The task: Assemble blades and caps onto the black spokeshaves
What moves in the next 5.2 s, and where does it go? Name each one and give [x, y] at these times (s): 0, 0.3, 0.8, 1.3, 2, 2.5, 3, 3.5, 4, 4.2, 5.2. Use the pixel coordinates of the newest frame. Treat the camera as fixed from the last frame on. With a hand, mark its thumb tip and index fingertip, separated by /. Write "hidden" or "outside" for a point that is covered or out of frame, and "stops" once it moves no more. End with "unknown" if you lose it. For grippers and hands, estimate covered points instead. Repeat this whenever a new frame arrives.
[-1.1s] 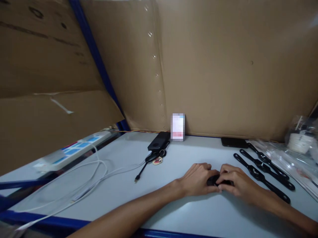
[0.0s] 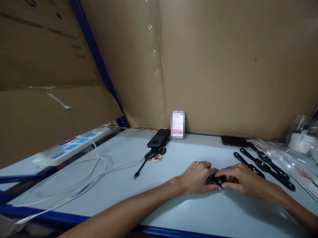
black spokeshave: [219, 180] [216, 180] [217, 180] [219, 179] [219, 180] [220, 179] [220, 176] [218, 176] [217, 176] [218, 175] [208, 176]
left hand: [221, 191]/[216, 176] [221, 192]/[217, 176] [221, 193]/[215, 178] [221, 194]/[218, 175] [220, 193]/[218, 175] [220, 191]/[218, 173] [182, 128]/[171, 117] [180, 127]/[175, 125] unknown
right hand: [221, 184]/[216, 180] [219, 181]/[222, 188] [221, 185]/[217, 183] [226, 185]/[226, 179] [226, 183]/[226, 181] [224, 183]/[216, 178] [223, 181]/[213, 174] [224, 181]/[215, 176] [223, 181]/[214, 175] [223, 182]/[216, 176] [220, 179]/[209, 171]

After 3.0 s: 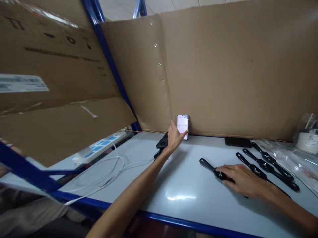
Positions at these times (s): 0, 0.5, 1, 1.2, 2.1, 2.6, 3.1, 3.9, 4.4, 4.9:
black spokeshave: [221, 175] [219, 175] [219, 175] [220, 174] [210, 174] [208, 179] [209, 177] [210, 180] stops
left hand: [187, 130]/[176, 120] [185, 129]/[181, 127] unknown
right hand: [224, 180]/[215, 173] [225, 180]/[217, 175] [224, 180]/[216, 174] [225, 181]/[217, 174] [221, 178]/[211, 170] [216, 182]/[208, 170] [215, 183]/[206, 174] [215, 182]/[209, 172] [214, 182]/[206, 173] [210, 183]/[206, 176]

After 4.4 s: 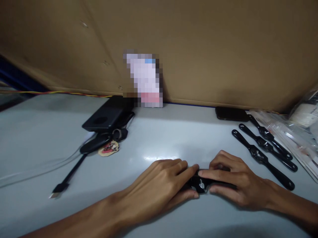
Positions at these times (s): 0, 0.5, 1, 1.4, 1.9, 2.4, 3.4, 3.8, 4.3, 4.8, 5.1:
left hand: [201, 192]/[197, 176] [200, 191]/[195, 177] [202, 193]/[195, 176] [199, 193]/[198, 171] [201, 192]/[198, 172] [201, 191]/[198, 172] [199, 191]/[198, 172] [198, 192]/[198, 172] [184, 185]/[201, 170] [181, 185]/[199, 175] [181, 185]/[199, 174]
right hand: [210, 188]/[197, 174] [204, 194]/[197, 181] [205, 188]/[198, 187] [200, 191]/[203, 186] [203, 189]/[197, 182] [201, 187]/[199, 185] [200, 190]/[197, 190] [206, 188]/[194, 191] [213, 184]/[199, 182] [211, 187]/[200, 190] [211, 187]/[196, 187]

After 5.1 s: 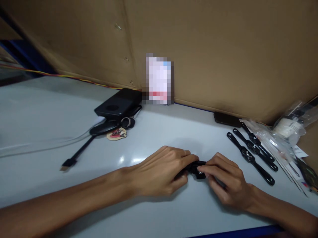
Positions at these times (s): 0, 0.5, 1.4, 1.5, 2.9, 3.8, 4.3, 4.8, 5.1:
left hand: [181, 172]/[197, 165] [182, 172]/[195, 167] [182, 173]/[193, 171] [181, 173]/[194, 170] [182, 172]/[193, 170] [182, 172]/[192, 170] [182, 172]/[192, 170] [182, 173]/[194, 170] [182, 173]/[195, 169]
right hand: [209, 173]/[197, 171] [207, 172]/[199, 173] [198, 171]/[195, 173] [200, 172]/[194, 172] [198, 178]/[194, 171] [199, 169]/[192, 170] [200, 166]/[199, 173] [201, 177]/[197, 180] [202, 174]/[203, 183]

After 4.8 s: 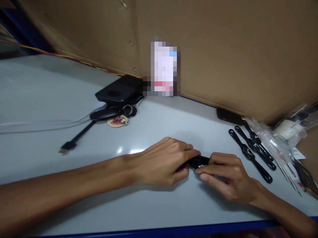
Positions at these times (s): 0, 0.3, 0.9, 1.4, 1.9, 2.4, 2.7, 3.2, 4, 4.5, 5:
left hand: [183, 165]/[195, 163] [183, 165]/[195, 162] [184, 166]/[196, 162] [184, 165]/[193, 164] [193, 164]/[197, 163] [193, 164]/[196, 162] [193, 163]/[198, 161] [194, 172]/[198, 159] stops
right hand: [203, 170]/[198, 173] [204, 167]/[203, 176] [204, 167]/[200, 171] [206, 163]/[200, 165] [209, 167]/[212, 170] [205, 174]/[213, 169] [205, 173]/[213, 169] [212, 174]/[204, 171] [209, 170]/[198, 164] [205, 164]/[210, 176] [200, 171]/[206, 179]

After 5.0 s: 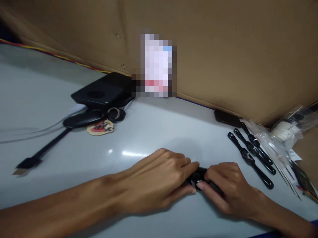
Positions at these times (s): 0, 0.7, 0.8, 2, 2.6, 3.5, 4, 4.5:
black spokeshave: [198, 178] [200, 180] [199, 180] [197, 178] [192, 161] [190, 131] [196, 117] [194, 117]
black spokeshave: [252, 149] [252, 149] [252, 149] [252, 149] [251, 149] [250, 148] [255, 141] [213, 172]
left hand: [193, 186]/[195, 174] [194, 186]/[198, 173] [193, 185]/[198, 173] [195, 187]/[196, 174] [189, 167]/[188, 152] [188, 150]/[191, 142] [188, 149]/[194, 125] [197, 171]/[204, 157]
right hand: [200, 184]/[206, 192] [207, 189]/[211, 183] [208, 188]/[211, 183] [200, 182]/[203, 189] [239, 134]/[239, 141] [245, 150]/[248, 148] [249, 141]/[251, 139] [212, 182]/[209, 165]

